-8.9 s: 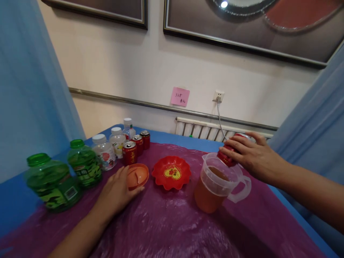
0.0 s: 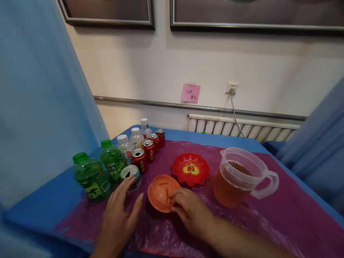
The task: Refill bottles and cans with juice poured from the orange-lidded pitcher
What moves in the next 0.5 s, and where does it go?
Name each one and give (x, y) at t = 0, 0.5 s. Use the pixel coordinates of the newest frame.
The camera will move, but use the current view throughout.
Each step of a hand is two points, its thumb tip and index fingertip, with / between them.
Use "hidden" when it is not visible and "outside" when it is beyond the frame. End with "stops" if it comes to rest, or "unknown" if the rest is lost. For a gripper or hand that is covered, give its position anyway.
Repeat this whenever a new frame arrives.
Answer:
orange pitcher lid: (164, 193) (198, 180)
left hand: (142, 192)/(135, 176) (190, 185)/(187, 179)
right hand: (173, 208)/(172, 210) (218, 200)/(218, 180)

